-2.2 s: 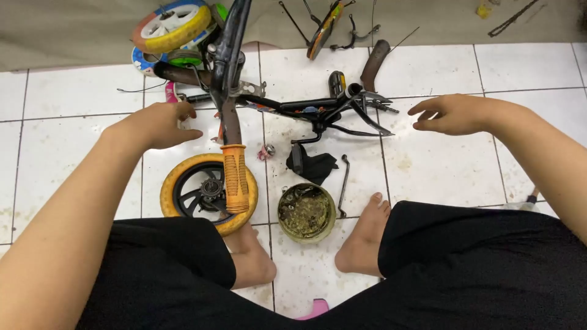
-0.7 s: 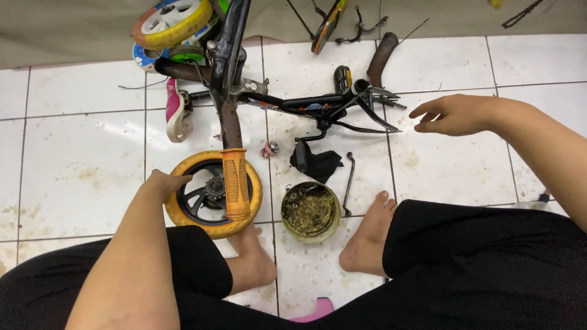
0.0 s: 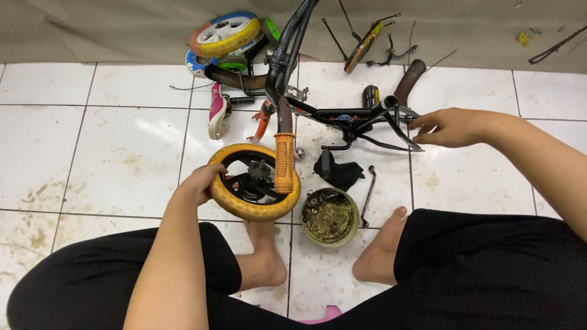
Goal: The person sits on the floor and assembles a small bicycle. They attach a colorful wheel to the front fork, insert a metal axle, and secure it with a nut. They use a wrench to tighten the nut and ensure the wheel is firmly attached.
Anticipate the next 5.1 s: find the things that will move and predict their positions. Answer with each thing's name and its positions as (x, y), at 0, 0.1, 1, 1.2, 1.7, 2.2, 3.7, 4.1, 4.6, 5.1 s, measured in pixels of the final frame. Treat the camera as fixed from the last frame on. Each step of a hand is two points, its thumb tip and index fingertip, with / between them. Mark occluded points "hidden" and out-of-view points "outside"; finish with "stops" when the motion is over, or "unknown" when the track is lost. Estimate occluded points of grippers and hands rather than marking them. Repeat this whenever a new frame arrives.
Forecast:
yellow wheel with black spokes: (254, 182) (257, 184) (389, 185) (397, 170) (415, 162) (432, 173) (456, 184) stops
multicolored wheel with white spokes: (225, 34) (225, 34) (225, 34) (225, 34) (225, 34) (225, 34) (224, 24) (215, 22) (203, 14) (206, 125)
black bicycle frame with handlebar and orange fork: (305, 109) (305, 109) (305, 109) (305, 109) (305, 109) (305, 109) (305, 109) (305, 109) (305, 109) (312, 146)
left hand: (221, 171)/(224, 173) (221, 177)/(224, 177) (359, 184)/(349, 167) (365, 178)/(355, 165) (337, 163)/(336, 159) (322, 156)/(319, 154) (241, 41)/(221, 42) (235, 45)/(223, 46) (200, 27)/(189, 13) (212, 94)/(200, 63)
right hand: (417, 140)/(414, 131) (408, 149)/(405, 138) (427, 183)/(422, 162) (432, 166)/(424, 141) (445, 157)/(441, 135) (467, 167)/(461, 137) (370, 135)/(363, 129) (372, 140)/(363, 131) (375, 138)/(370, 134) (368, 162)/(364, 150)

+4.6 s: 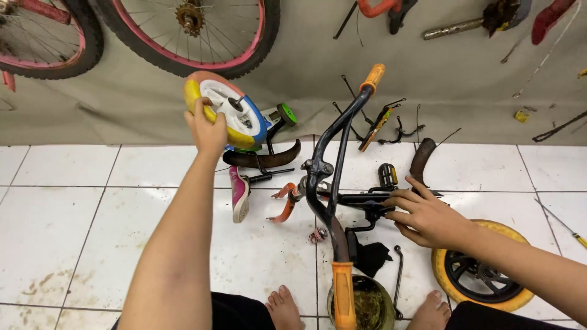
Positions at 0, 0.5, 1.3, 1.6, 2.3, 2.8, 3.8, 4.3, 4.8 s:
multicolored wheel with white spokes: (227, 110) (231, 226) (246, 246) (253, 234) (248, 225) (244, 214) (247, 247) stops
black bicycle frame with handlebar and orange fork: (339, 198) (337, 206) (328, 184) (331, 187) (336, 190) (359, 175) (376, 169) (365, 175) (353, 179)
left hand: (220, 116)/(212, 104) (235, 187)/(224, 157) (239, 237)/(249, 206) (237, 234)/(248, 206) (216, 229)/(239, 206) (215, 216)/(239, 193) (262, 233)/(263, 210) (336, 215)/(322, 176) (334, 216)/(316, 196)
right hand: (395, 222)/(390, 217) (390, 243)/(382, 230) (320, 211)/(327, 182) (308, 194)/(314, 177) (312, 195)/(319, 198) (343, 182)/(348, 190) (361, 185)/(362, 181) (354, 191)/(358, 191) (344, 194)/(353, 202)

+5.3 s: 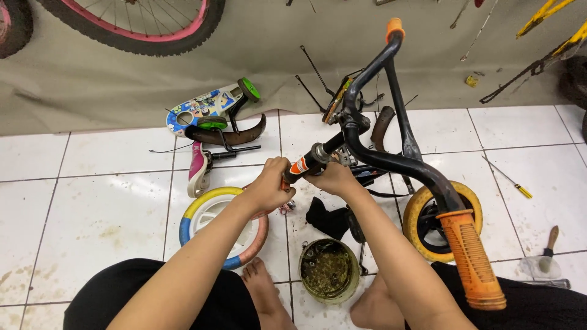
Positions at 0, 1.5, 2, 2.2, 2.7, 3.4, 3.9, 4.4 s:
multicolored wheel with white spokes: (224, 227) (226, 224) (235, 222) (235, 222) (235, 222) (235, 222) (237, 222) (245, 212)
black bicycle frame with handlebar and orange fork: (318, 156) (326, 152) (326, 147) (326, 145) (320, 155) (319, 155) (322, 151) (330, 146)
left hand: (291, 193)/(290, 174) (208, 218)/(177, 215) (219, 221)/(201, 197) (266, 206)/(243, 162) (281, 192)/(277, 152) (284, 196)/(282, 159) (214, 208)/(196, 204) (237, 186)/(214, 190)
right hand: (303, 176)/(313, 176) (295, 170)/(296, 160) (296, 166)/(298, 157) (293, 164)/(296, 155) (289, 179)/(290, 160) (288, 182)/(289, 168) (290, 179)/(291, 163) (292, 174)/(293, 160)

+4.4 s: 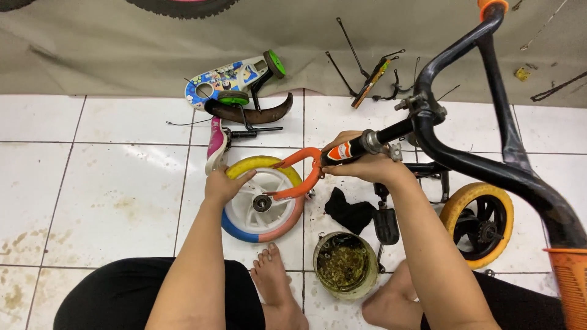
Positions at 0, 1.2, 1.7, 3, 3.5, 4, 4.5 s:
multicolored wheel with white spokes: (261, 200) (275, 169) (278, 166) (286, 166) (286, 165) (286, 182) (295, 182)
black bicycle frame with handlebar and orange fork: (368, 143) (401, 131) (397, 129) (380, 138) (377, 131) (384, 142) (393, 150)
left hand: (254, 172)/(229, 172) (281, 167)/(257, 147) (288, 165)/(267, 143) (305, 176)/(285, 149) (305, 179)/(283, 157) (311, 192)/(291, 171) (266, 202)/(269, 191)
right hand: (322, 170)/(324, 153) (348, 163)/(347, 144) (346, 160)/(345, 142) (338, 163)/(337, 146) (335, 166)/(334, 145) (341, 176)/(345, 158) (348, 174)/(344, 155)

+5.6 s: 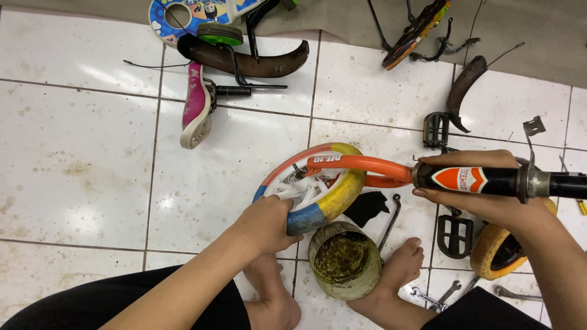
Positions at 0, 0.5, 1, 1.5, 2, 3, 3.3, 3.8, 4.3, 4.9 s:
multicolored wheel with white spokes: (310, 188) (314, 187) (318, 189) (327, 177) (328, 180) (320, 176) (323, 174) (318, 171) (316, 166) (318, 164)
black bicycle frame with handlebar and orange fork: (514, 182) (514, 179) (498, 186) (498, 178) (509, 175) (496, 186) (506, 182) (494, 176) (469, 164) (466, 146)
left hand: (296, 240)/(290, 212) (303, 245)/(295, 221) (302, 241)/(296, 223) (293, 185)/(310, 171) (293, 185)/(309, 174) (275, 203)/(288, 200) (295, 203)/(307, 165) (323, 193)/(340, 131) (326, 182)/(350, 133) (331, 180)/(355, 131)
right hand: (425, 201)/(428, 163) (423, 197)/(426, 162) (415, 204)/(414, 170) (418, 196)/(422, 169) (420, 192)/(426, 169) (410, 199)/(410, 167) (417, 197)/(419, 164) (413, 195)/(414, 167) (405, 188)/(418, 153) (347, 202)/(352, 193)

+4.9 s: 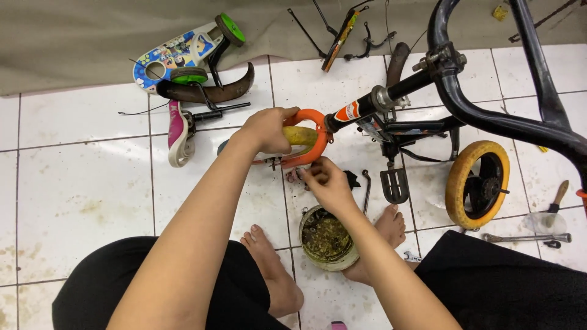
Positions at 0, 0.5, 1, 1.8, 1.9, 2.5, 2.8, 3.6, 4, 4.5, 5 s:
multicolored wheel with white spokes: (270, 145) (273, 143) (270, 150) (276, 155) (275, 155) (274, 156) (273, 156) (274, 149) (280, 149) stops
black bicycle frame with handlebar and orange fork: (379, 100) (377, 102) (380, 126) (380, 110) (378, 110) (382, 105) (383, 101) (373, 107) (373, 120) (376, 126) (381, 129)
left hand: (281, 154)/(295, 113) (282, 156)/(295, 116) (284, 161)/(301, 121) (303, 161)/(307, 114) (306, 161)/(309, 115) (318, 170)/(308, 114) (316, 170)/(306, 115) (309, 167)/(305, 109) (311, 165)/(305, 106) (313, 161)/(306, 113) (316, 160)/(305, 116)
right hand: (302, 172)/(308, 166) (295, 164)/(298, 158) (296, 174)/(296, 171) (306, 175)/(308, 167) (307, 178)/(307, 168) (313, 183)/(317, 177) (329, 226)/(326, 225) (313, 218)/(314, 213) (312, 217)/(314, 215) (313, 214)/(318, 212) (335, 221)/(335, 219)

